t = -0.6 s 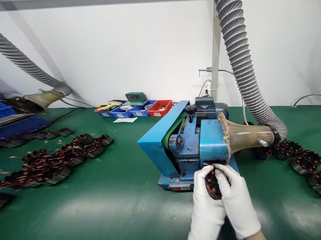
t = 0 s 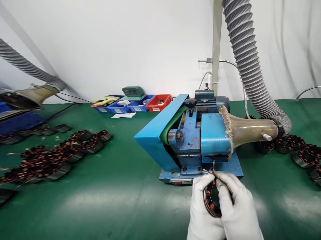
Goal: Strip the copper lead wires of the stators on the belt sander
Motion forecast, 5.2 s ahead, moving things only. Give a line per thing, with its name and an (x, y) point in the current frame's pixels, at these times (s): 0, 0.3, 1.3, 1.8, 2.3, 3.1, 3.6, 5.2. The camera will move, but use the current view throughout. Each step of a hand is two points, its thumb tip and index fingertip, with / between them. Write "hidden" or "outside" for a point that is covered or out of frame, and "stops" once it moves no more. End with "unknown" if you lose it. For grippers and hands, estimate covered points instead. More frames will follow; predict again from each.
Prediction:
copper-wound stator: (217, 198) (214, 176) outside outside outside outside (214, 203) (224, 223)
left hand: (222, 192)/(210, 178) (227, 186)/(211, 165) (185, 195)/(217, 208) unknown
right hand: (221, 180)/(209, 173) (219, 166)/(210, 161) (235, 239)/(206, 214) (252, 193)/(248, 185) outside/(215, 221) (222, 214)/(217, 199) (216, 189)/(215, 177) unknown

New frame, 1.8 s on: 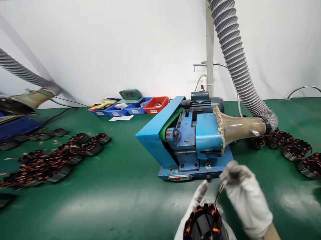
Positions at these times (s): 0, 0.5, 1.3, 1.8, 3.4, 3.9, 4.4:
copper-wound stator: (203, 225) (178, 231) outside (208, 193) (216, 209) (205, 219) (210, 214)
right hand: (238, 179)/(236, 175) (209, 239)/(207, 204) (212, 199)/(210, 189) (210, 181)/(209, 171) unknown

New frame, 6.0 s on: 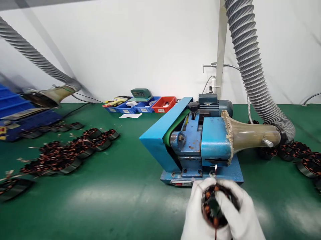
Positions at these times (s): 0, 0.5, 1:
copper-wound stator: (217, 206) (205, 232) (214, 223)
right hand: (218, 188)/(211, 184) (232, 194)/(226, 200) (225, 189)/(221, 180)

